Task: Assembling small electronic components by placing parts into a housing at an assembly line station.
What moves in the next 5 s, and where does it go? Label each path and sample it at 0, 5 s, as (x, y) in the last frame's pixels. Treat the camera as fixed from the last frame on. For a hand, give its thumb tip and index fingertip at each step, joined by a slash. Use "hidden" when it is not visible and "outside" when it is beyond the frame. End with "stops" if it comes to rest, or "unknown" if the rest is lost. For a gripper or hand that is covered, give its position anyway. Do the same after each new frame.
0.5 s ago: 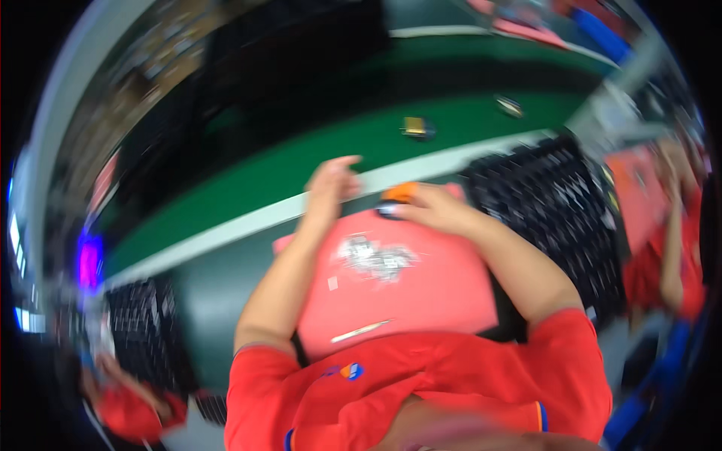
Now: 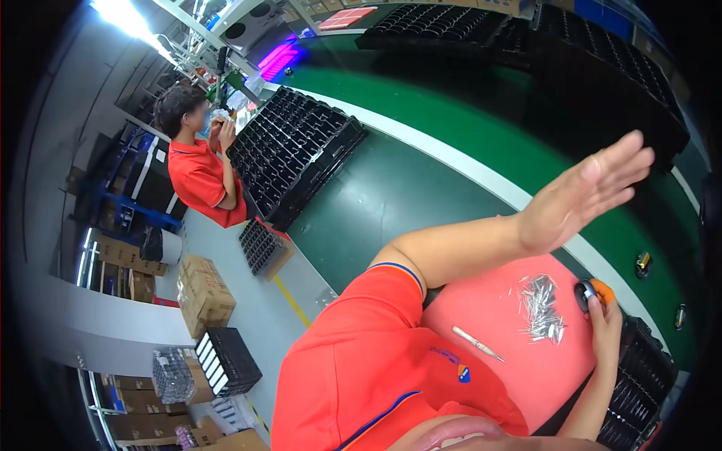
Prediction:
dark gray mouse top shell: (583, 295) (606, 270)
left hand: (600, 167)/(629, 140) (587, 286)/(601, 276)
right hand: (594, 298)/(594, 284) (609, 277)/(612, 264)

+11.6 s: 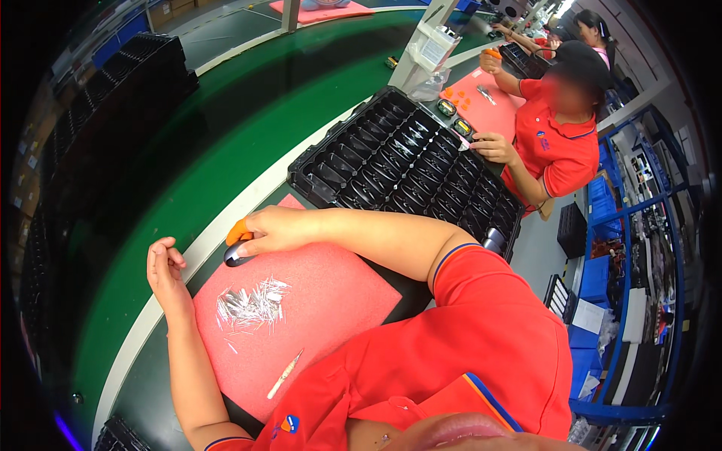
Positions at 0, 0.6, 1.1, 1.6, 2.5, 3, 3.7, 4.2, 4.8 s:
dark gray mouse top shell: (237, 255) (237, 256) (237, 255) (220, 277) (238, 309) (224, 276) (243, 251) (212, 219) (209, 227)
black mouse base with yellow battery: (77, 398) (77, 398) (77, 398) (77, 398) (77, 398) (80, 339) (95, 282) (166, 281) (184, 268)
left hand: (157, 243)/(172, 240) (159, 244)/(172, 241) (158, 244)/(173, 242) (153, 261)/(166, 255) (120, 309)/(127, 301) (81, 384)/(72, 374) (85, 273)/(91, 261) (187, 241)/(193, 221) (204, 241)/(205, 222)
right hand: (242, 257)/(236, 239) (243, 256)/(234, 240) (243, 257)/(234, 240) (235, 267)/(224, 253) (247, 293)/(236, 282) (234, 269)/(220, 259) (238, 243)/(231, 232) (227, 206)/(222, 193) (227, 226)/(222, 199)

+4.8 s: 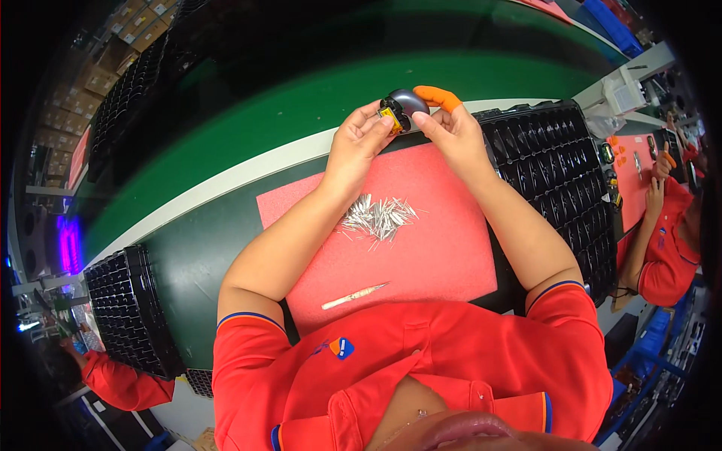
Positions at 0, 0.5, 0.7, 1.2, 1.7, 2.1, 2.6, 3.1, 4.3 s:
dark gray mouse top shell: (408, 105) (409, 107) (403, 109) (331, 91) (317, 91) (390, 75) stops
black mouse base with yellow battery: (393, 116) (394, 115) (393, 117) (323, 94) (309, 92) (381, 71) stops
left hand: (387, 116)/(391, 102) (391, 116)/(391, 103) (392, 116)/(390, 100) (329, 93)/(308, 73) (301, 83)/(287, 72) (297, 73)/(298, 67) (313, 74)/(315, 66) (320, 74)/(323, 65) (378, 116)/(385, 100)
right hand: (416, 116)/(420, 93) (414, 122)/(421, 102) (411, 124)/(416, 107) (401, 152)/(415, 147) (403, 154)/(426, 155) (415, 143)/(409, 127) (430, 136)/(426, 116) (571, 150)/(577, 141) (401, 140)/(403, 101)

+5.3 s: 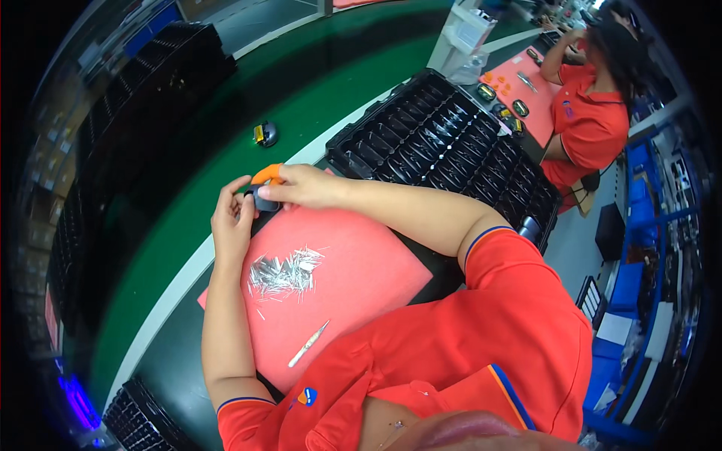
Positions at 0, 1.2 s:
left hand: (250, 197)/(248, 179) (225, 182)/(223, 167)

